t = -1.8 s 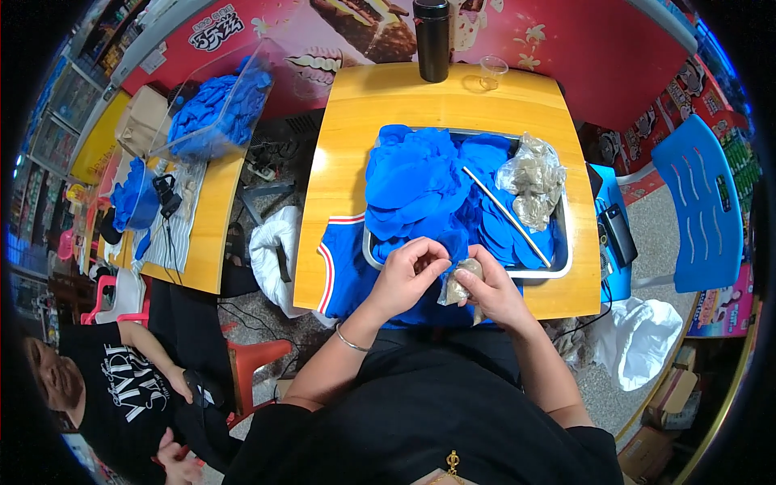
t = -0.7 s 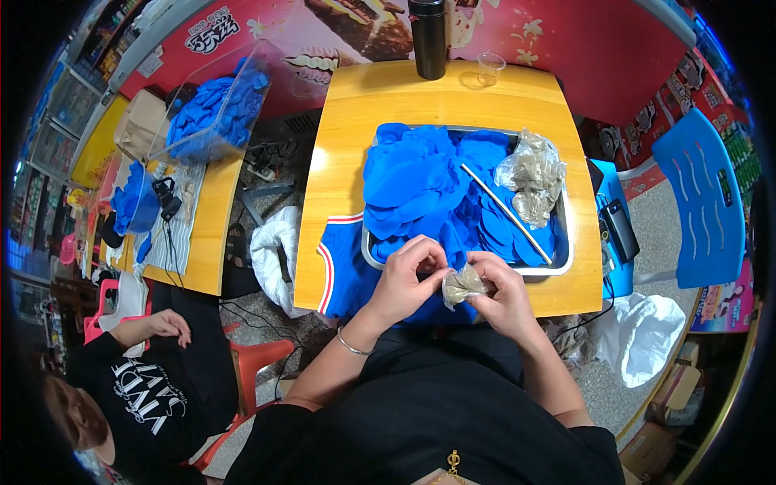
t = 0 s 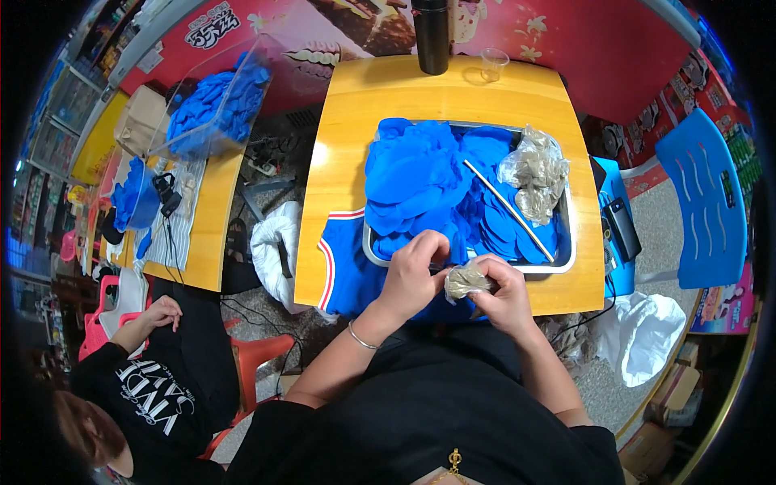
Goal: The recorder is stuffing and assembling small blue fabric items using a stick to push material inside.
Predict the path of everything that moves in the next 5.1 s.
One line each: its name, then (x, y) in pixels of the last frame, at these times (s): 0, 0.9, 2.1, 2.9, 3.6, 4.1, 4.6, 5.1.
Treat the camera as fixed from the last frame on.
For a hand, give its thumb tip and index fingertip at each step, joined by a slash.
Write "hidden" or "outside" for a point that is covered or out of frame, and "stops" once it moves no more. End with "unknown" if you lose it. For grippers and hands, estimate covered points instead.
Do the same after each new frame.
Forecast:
small plastic bag of beige filling: (466, 283) (459, 288) (476, 275) (482, 270) (478, 265) (487, 261) (482, 261) (480, 281)
small blue fabric pouch: (456, 253) (468, 264) (461, 262) (469, 246) (465, 238) (466, 239) (464, 235) (471, 237)
left hand: (455, 263)/(446, 250) (460, 260)/(456, 255) (461, 282)/(464, 259) (462, 263)/(461, 253) (462, 264)/(457, 259) (468, 268)/(464, 263) (464, 259)/(459, 257) (466, 259)/(464, 256)
right hand: (472, 289)/(473, 277) (472, 295)/(472, 280) (479, 277)/(483, 259) (472, 271)/(485, 253) (471, 266)/(478, 246) (477, 259)/(487, 239) (475, 260)/(483, 238) (475, 263)/(481, 245)

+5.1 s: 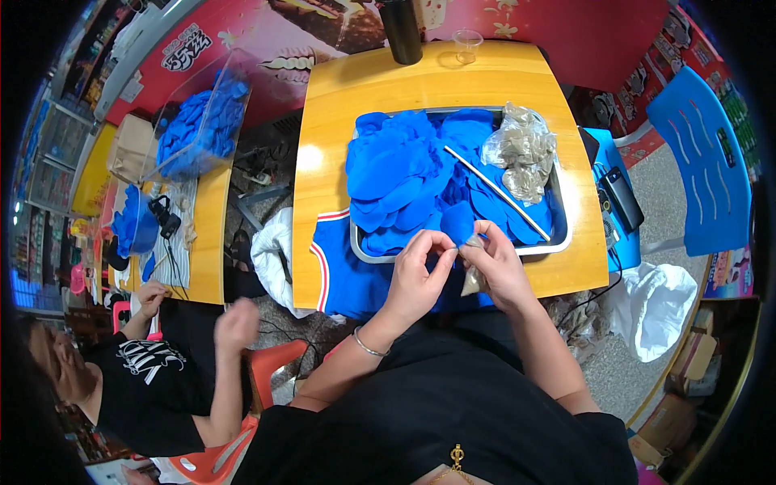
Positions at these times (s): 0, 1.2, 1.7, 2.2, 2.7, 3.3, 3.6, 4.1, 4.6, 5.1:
small plastic bag of beige filling: (473, 269) (467, 268) (477, 249) (477, 247) (477, 265) (485, 262) (483, 262) (489, 274) (478, 280) (473, 272)
small blue fabric pouch: (458, 224) (446, 263) (444, 266) (444, 260) (444, 260) (461, 272) (461, 272) (462, 284) (453, 288) (455, 282)
left hand: (455, 248)/(452, 245) (464, 271)/(463, 252) (465, 275)/(463, 261) (465, 264)/(460, 257) (461, 263)/(456, 260) (480, 270)/(474, 263) (478, 273)/(469, 264) (474, 284)/(466, 273) (463, 288)/(463, 271) (458, 279)/(456, 269)
right hand: (465, 251)/(470, 232) (477, 287)/(466, 236) (491, 253)/(486, 238) (480, 263)/(485, 240) (481, 269)/(491, 258) (483, 279)/(488, 249) (487, 272)/(487, 247) (497, 281)/(491, 264) (491, 283)/(481, 268) (485, 277)/(478, 262)

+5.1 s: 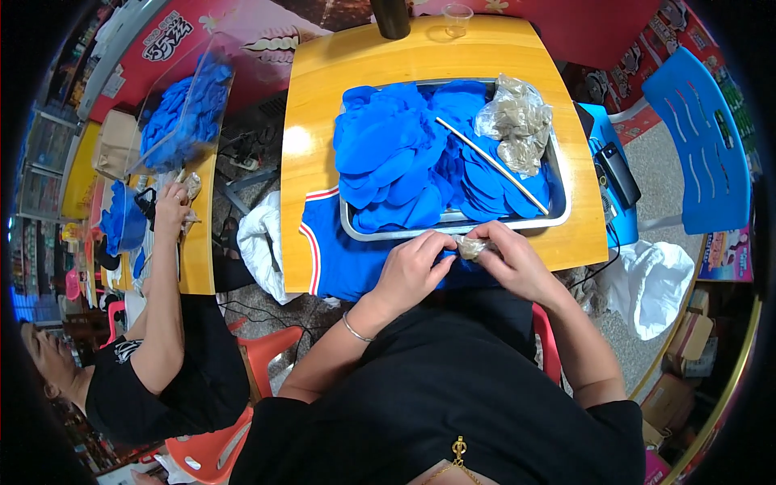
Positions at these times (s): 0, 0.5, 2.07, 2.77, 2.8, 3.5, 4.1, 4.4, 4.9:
small plastic bag of beige filling: (470, 247) (475, 250) (481, 263) (470, 268) (474, 265) (478, 250) (452, 260) (440, 261) (439, 267)
small blue fabric pouch: (452, 258) (461, 264) (446, 253) (448, 249) (451, 249) (450, 235) (442, 261) (428, 265) (426, 273)
left hand: (455, 255)/(453, 245) (453, 259)/(455, 247) (457, 239)/(453, 236) (464, 238)/(458, 228) (460, 240)/(454, 226) (448, 241)/(441, 228) (441, 261)/(440, 254) (433, 262)/(430, 253) (421, 265)/(423, 257)
right hand: (483, 253)/(476, 237) (486, 251)/(481, 236) (467, 267)/(467, 256) (456, 286)/(460, 268) (457, 283)/(461, 265) (470, 246)/(477, 238) (462, 261)/(464, 258) (452, 266)/(452, 252) (444, 264)/(449, 259)

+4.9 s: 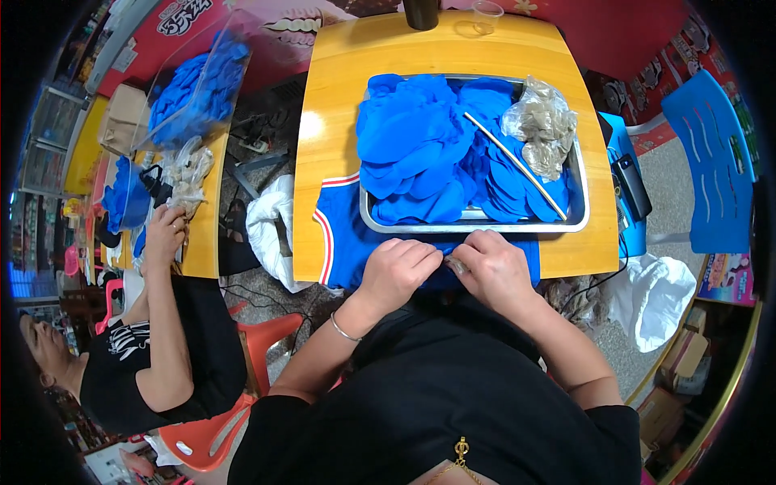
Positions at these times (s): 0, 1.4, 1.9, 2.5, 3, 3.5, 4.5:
small blue fabric pouch: (443, 269) (437, 270) (444, 263) (455, 270) (458, 268) (452, 263) (466, 271)
left hand: (437, 261)/(440, 253) (434, 264)/(427, 260) (438, 266)/(437, 261) (442, 276)/(446, 264) (446, 273)/(451, 260) (447, 273)/(449, 261) (462, 279)/(459, 264)
right hand: (461, 262)/(467, 257) (460, 273)/(470, 261) (460, 273)/(460, 263) (473, 268)/(474, 259) (477, 265)/(476, 258) (475, 267)/(472, 262) (472, 278)/(479, 264)

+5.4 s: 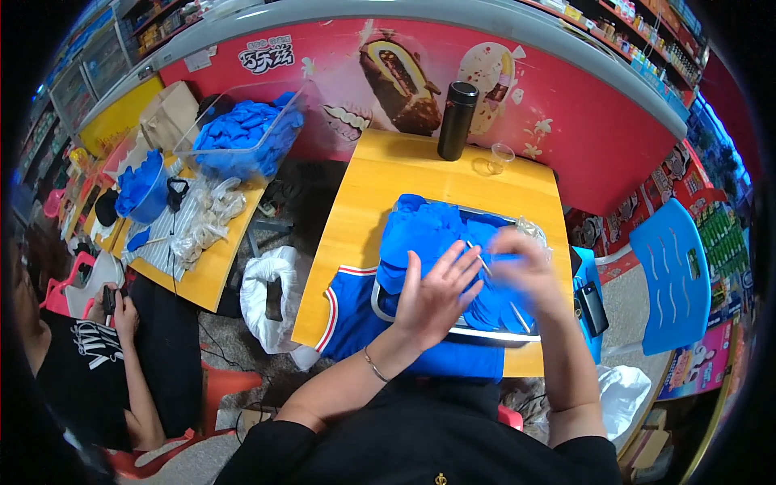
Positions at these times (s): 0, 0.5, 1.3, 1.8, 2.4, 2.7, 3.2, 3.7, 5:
small blue fabric pouch: (506, 275) (464, 274) (461, 289) (474, 271) (468, 282) (462, 283) (459, 281) (498, 271) (408, 284)
thin wooden stick: (500, 289) (500, 289) (500, 289) (500, 289) (500, 289) (500, 289) (500, 289) hidden (477, 299)
left hand: (410, 247)/(462, 243) (403, 248)/(469, 243) (429, 258)/(477, 257) (406, 247)/(469, 238) (458, 277)/(477, 261) (460, 292)/(460, 264) (464, 284)/(465, 264) (421, 227)/(478, 234) (377, 251)/(411, 237)
right hand: (504, 268)/(505, 255) (491, 249)/(496, 237) (462, 295)/(474, 267) (487, 267)/(499, 250) (478, 268)/(485, 248) (481, 287)/(476, 264) (476, 302)/(485, 269) (502, 280)/(506, 259) (502, 305)/(500, 295)

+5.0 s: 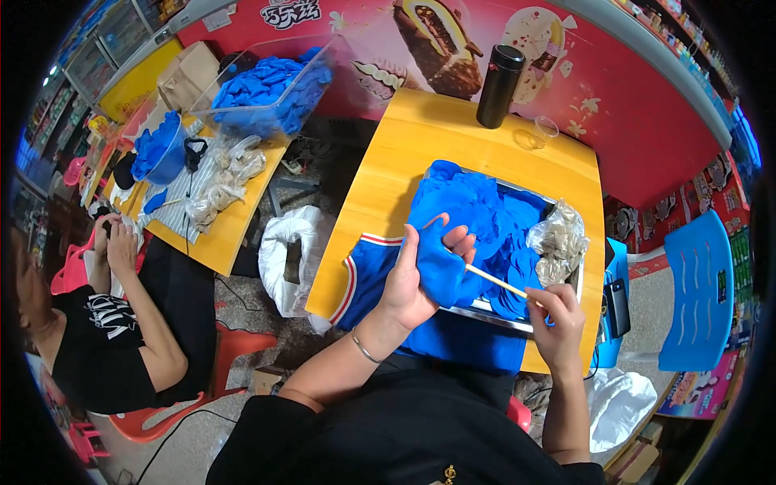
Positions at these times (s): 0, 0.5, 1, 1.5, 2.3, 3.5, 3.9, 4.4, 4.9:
small blue fabric pouch: (440, 264) (444, 273) (449, 272) (452, 270) (448, 261) (437, 255) stops
thin wooden stick: (510, 289) (510, 301) (505, 312) (511, 302) (508, 301) (497, 302) (469, 303) (484, 294) (484, 285)
left hand: (409, 223)/(449, 212) (412, 227)/(455, 220) (424, 240)/(457, 217) (431, 244)/(457, 214) (434, 240)/(439, 199) (429, 234)/(443, 208) (426, 228)/(440, 202) (419, 224)/(432, 209) (414, 221)/(423, 214)
right hand: (537, 299)/(536, 289) (523, 304)/(522, 294) (497, 307)/(496, 292) (502, 295)/(502, 280) (509, 300)/(503, 283) (496, 301)/(494, 284) (472, 305)/(470, 290) (479, 295)/(477, 282) (488, 288)/(486, 273)

